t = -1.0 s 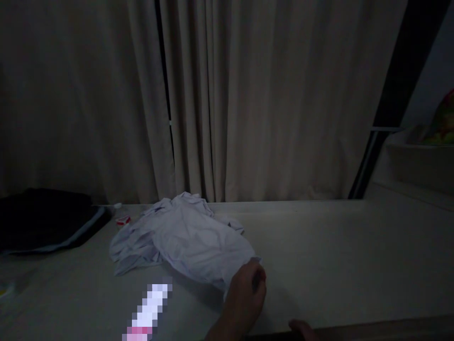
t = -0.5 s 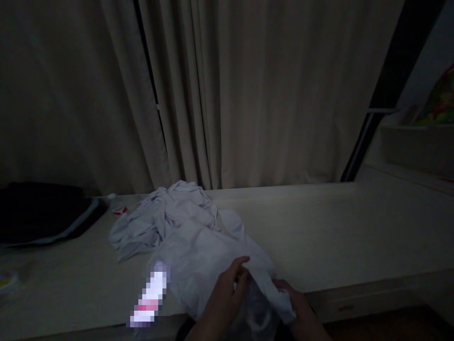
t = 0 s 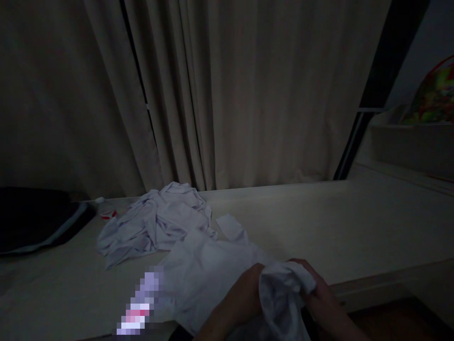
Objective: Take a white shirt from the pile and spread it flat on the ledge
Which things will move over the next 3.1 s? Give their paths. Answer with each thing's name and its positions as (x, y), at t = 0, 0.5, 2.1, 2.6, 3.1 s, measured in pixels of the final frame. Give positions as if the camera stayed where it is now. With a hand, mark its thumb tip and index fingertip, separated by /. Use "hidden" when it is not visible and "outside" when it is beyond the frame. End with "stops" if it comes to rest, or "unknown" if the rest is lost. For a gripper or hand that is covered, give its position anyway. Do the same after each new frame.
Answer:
white collared shirt: (223, 282) (224, 272) hidden (304, 294) (295, 304)
smartphone with lit screen: (140, 304) (140, 304) (149, 299) (138, 298) (115, 294)
left hand: (276, 286)/(280, 278) (237, 236)/(238, 233) (163, 289)/(149, 275) (135, 312)/(118, 301) (208, 295)/(207, 293)
right hand: (294, 283)/(285, 265) (273, 306)/(269, 283) unknown

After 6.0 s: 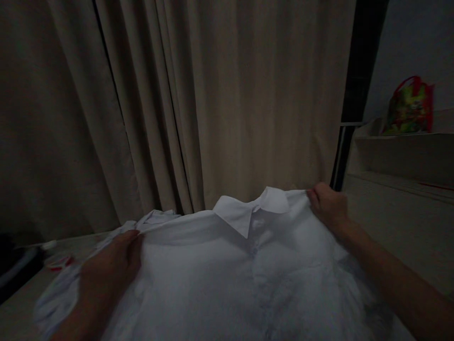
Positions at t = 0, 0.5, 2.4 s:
white collared shirt: (241, 284) (252, 323) outside
left hand: (141, 241)/(136, 233) outside/(221, 314) outside
right hand: (308, 190)/(314, 196) (266, 296)/(267, 278) outside

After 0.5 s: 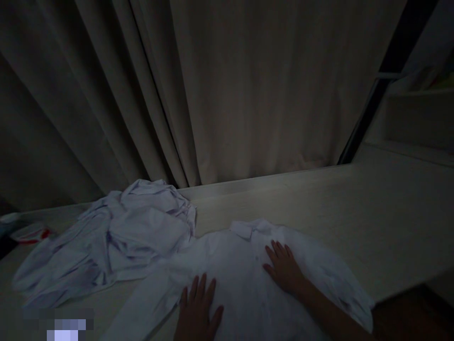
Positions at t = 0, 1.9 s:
white collared shirt: (248, 289) outside
left hand: (216, 306)/(217, 280) outside
right hand: (265, 265)/(266, 247) outside

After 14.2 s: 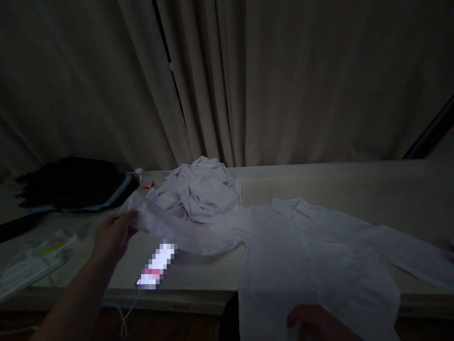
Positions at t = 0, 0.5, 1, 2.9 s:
white collared shirt: (312, 275) (307, 264) (304, 262) (307, 266)
left hand: (140, 213)/(132, 214) (135, 194)/(130, 194) (150, 182)/(147, 174) (177, 139)/(177, 139)

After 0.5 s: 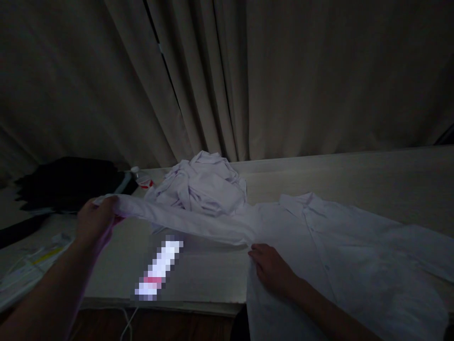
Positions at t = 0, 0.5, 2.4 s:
white collared shirt: (330, 279) (327, 277) (335, 288)
left hand: (123, 198)/(118, 197) (139, 183)/(135, 174) (156, 128)/(157, 127)
right hand: (261, 267)/(249, 254) (253, 266)/(242, 258) (245, 242)/(249, 228)

